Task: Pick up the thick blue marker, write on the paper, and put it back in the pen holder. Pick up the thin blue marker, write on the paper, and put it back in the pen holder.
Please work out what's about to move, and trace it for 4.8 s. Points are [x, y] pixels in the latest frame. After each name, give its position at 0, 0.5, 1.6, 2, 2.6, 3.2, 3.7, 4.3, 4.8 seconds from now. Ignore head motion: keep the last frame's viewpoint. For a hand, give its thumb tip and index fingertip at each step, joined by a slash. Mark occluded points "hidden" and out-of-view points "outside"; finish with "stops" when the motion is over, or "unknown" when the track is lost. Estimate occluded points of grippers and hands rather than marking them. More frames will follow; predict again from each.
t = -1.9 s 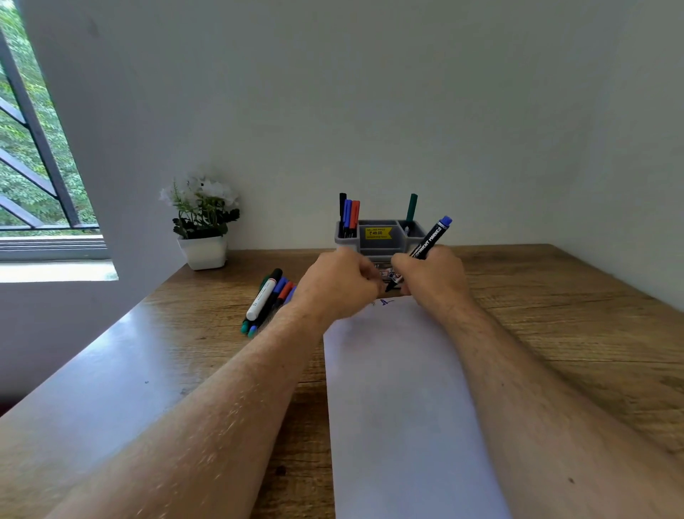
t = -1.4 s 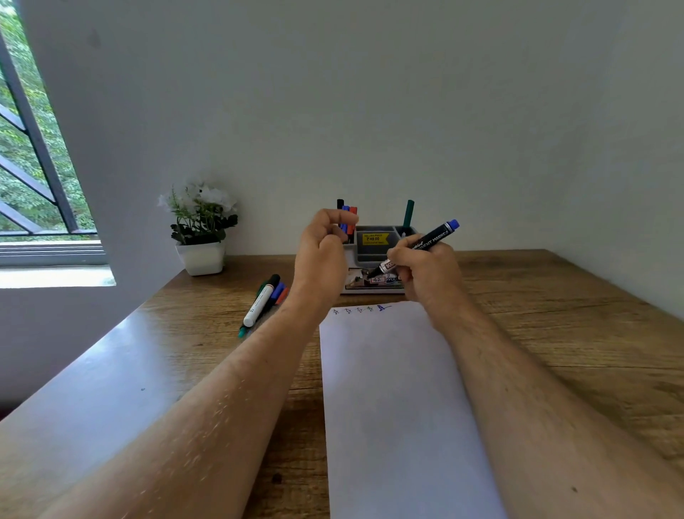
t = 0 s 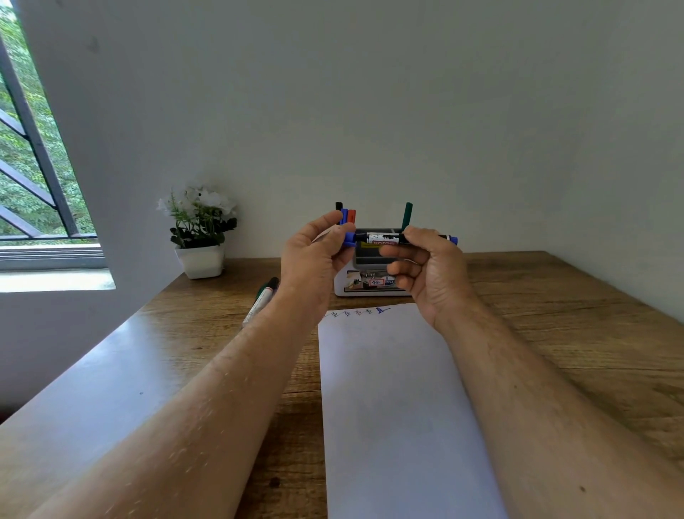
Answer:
thick blue marker: [395, 239] [363, 252] [361, 244] [357, 252] [365, 198] [366, 213] [366, 211] [390, 225] [390, 225]
left hand: [344, 229]/[340, 216] [321, 225]/[321, 223] [356, 235]/[334, 212] [355, 239]/[327, 208] [371, 186]/[353, 150] [367, 201]/[368, 177] [357, 207]/[361, 179] [317, 255]/[304, 249] [310, 307]/[257, 276]
right hand: [403, 230]/[393, 236] [364, 264]/[373, 257] [357, 250]/[372, 252] [388, 230]/[377, 249] [405, 229]/[398, 242] [395, 228]/[391, 248] [389, 231]/[391, 254] [383, 236]/[384, 267] [382, 237]/[381, 264]

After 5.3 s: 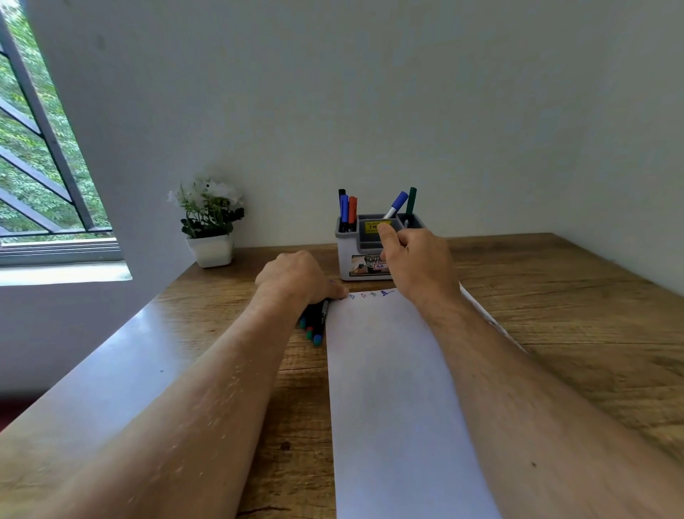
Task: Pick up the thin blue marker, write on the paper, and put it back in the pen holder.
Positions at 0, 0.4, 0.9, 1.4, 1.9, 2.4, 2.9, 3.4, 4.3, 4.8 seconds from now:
thin blue marker: [321, 318] [309, 316] [308, 315] [326, 273] [369, 248] [366, 234] [376, 219] [415, 228] [424, 259] [420, 255]
left hand: [348, 291]/[310, 286] [334, 289]/[291, 278] [329, 284]/[304, 272] [344, 231]/[325, 247] [361, 202]/[364, 207] [352, 204]/[350, 210] [327, 194]/[327, 193] [354, 233]/[370, 233] [383, 300]/[382, 285] [383, 299]/[386, 285]
right hand: [382, 222]/[382, 251] [382, 223]/[382, 253] [381, 222]/[381, 252] [373, 226]/[368, 257] [363, 228]/[357, 238] [360, 225]/[354, 224] [377, 213]/[368, 231] [417, 220]/[408, 196] [400, 266]/[402, 272] [395, 264]/[407, 272]

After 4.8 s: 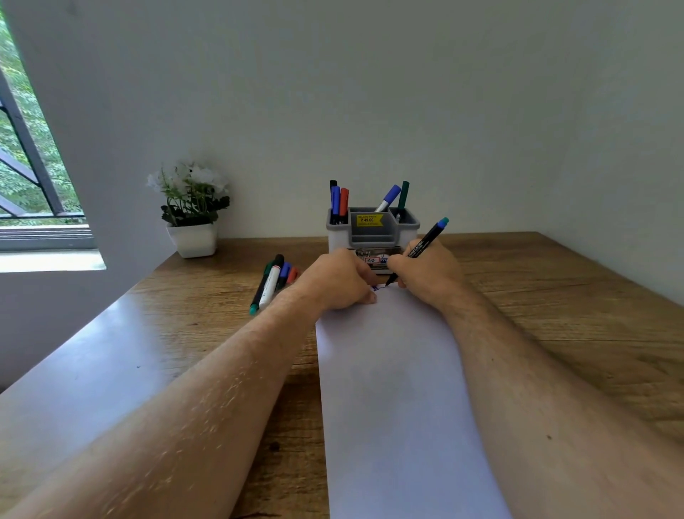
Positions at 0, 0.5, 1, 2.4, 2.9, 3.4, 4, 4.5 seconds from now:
thin blue marker: [418, 249] [421, 249] [420, 250] [410, 228] [398, 230] [364, 227] [354, 237] [359, 227]
left hand: [374, 294]/[377, 280] [373, 295]/[377, 280] [373, 295]/[377, 280] [335, 232]/[343, 221] [352, 228]/[345, 210] [318, 199]/[313, 199] [318, 202]/[315, 200] [355, 223]/[326, 184]
right hand: [388, 258]/[400, 267] [390, 259]/[404, 267] [388, 260]/[401, 270] [383, 222]/[372, 221] [372, 231]/[363, 221] [373, 234]/[372, 226] [359, 245]/[361, 244] [364, 231]/[362, 235]

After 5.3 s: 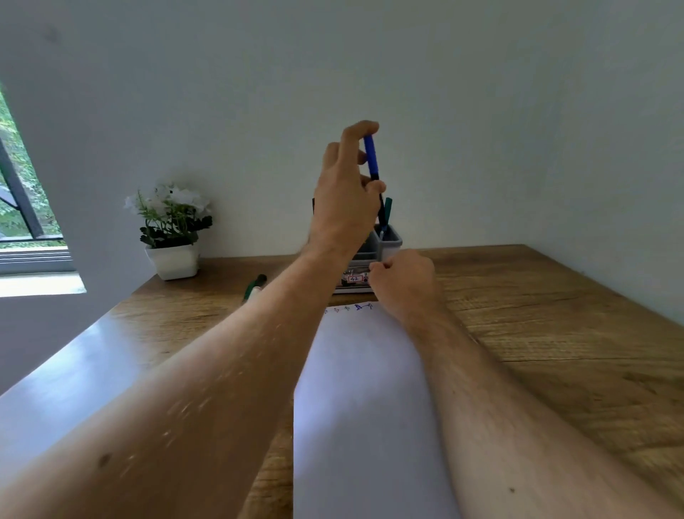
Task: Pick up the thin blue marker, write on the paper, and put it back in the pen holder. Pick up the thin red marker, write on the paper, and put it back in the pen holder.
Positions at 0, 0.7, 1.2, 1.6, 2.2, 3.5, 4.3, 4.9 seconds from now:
thin blue marker: [377, 187] [383, 209] [386, 222] stops
thin red marker: hidden hidden [263, 325] [263, 325] hidden [333, 257] [332, 238] [360, 234]
left hand: [376, 186]/[374, 130] [379, 216]/[371, 182] [306, 258]/[286, 252] [271, 283]/[262, 275] [277, 282]/[270, 278] [314, 207]/[318, 209] [313, 209]/[318, 214] [306, 213]/[303, 208]
right hand: [379, 266]/[379, 282] [378, 270]/[379, 277] [369, 269]/[374, 284] [363, 271]/[369, 291] [360, 271]/[365, 286] [327, 239]/[320, 234] [327, 229]/[334, 247] [362, 230]/[346, 242]

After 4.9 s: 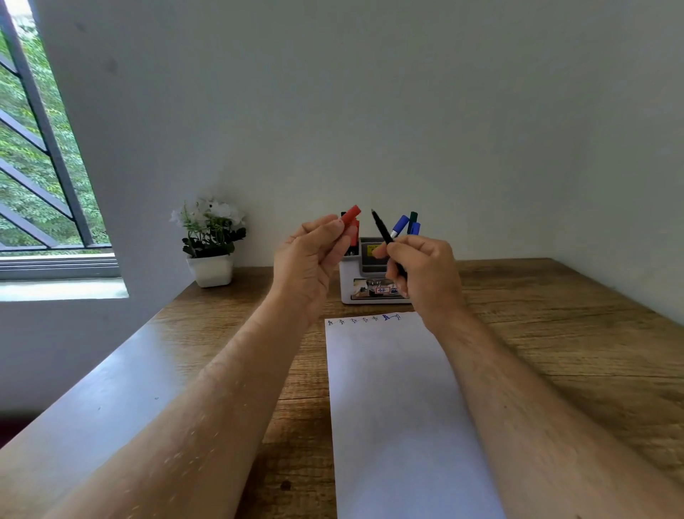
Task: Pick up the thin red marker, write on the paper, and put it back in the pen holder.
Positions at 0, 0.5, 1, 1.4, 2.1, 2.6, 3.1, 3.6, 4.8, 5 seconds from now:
thin red marker: [393, 249] [421, 254] [445, 267] [437, 283] [440, 280] [441, 279] [440, 279] [446, 267] [417, 260] [410, 259]
left hand: [340, 229]/[337, 224] [350, 258]/[372, 254] [382, 286]/[379, 291] [369, 282]/[386, 281] [377, 282]/[393, 280] [377, 282]/[395, 281] [375, 282]/[394, 280] [368, 279]/[387, 273] [355, 255]/[352, 249] [349, 251]/[349, 249]
right hand: [392, 244]/[376, 256] [419, 243]/[415, 212] [419, 255]/[408, 272] [410, 289]/[406, 292] [410, 287]/[419, 296] [410, 287]/[419, 295] [410, 287]/[420, 293] [414, 269]/[417, 276] [400, 262]/[404, 251] [417, 252]/[397, 251]

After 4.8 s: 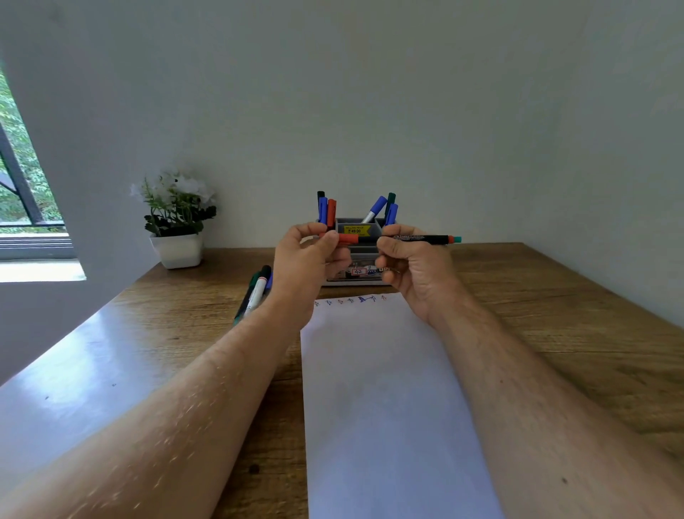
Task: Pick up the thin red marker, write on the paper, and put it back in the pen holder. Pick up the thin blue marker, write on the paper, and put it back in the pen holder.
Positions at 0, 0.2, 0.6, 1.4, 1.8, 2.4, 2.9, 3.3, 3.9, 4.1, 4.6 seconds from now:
thin red marker: [393, 240] [386, 239] [365, 248] [346, 250] [357, 218] [393, 199] [392, 210] stops
thin blue marker: [267, 285] [267, 285] [267, 285] [267, 285] [267, 285] [267, 285] [267, 285] [267, 285] [267, 285] [270, 305] [285, 297]
left hand: [331, 235]/[328, 229] [324, 231]/[325, 229] [314, 225]/[310, 220] [334, 238]/[310, 208] [355, 206]/[336, 162] [392, 198]/[395, 155] [378, 203]/[375, 187] [341, 227]/[339, 229] [273, 286]/[254, 277] [282, 284]/[265, 275] [291, 285]/[272, 279]
right hand: [377, 242]/[380, 231] [394, 232]/[373, 231] [372, 251]/[374, 246] [359, 256]/[357, 258] [382, 227]/[382, 235] [409, 216]/[400, 234] [404, 215]/[396, 243] [389, 221]/[379, 252] [374, 231]/[371, 271] stops

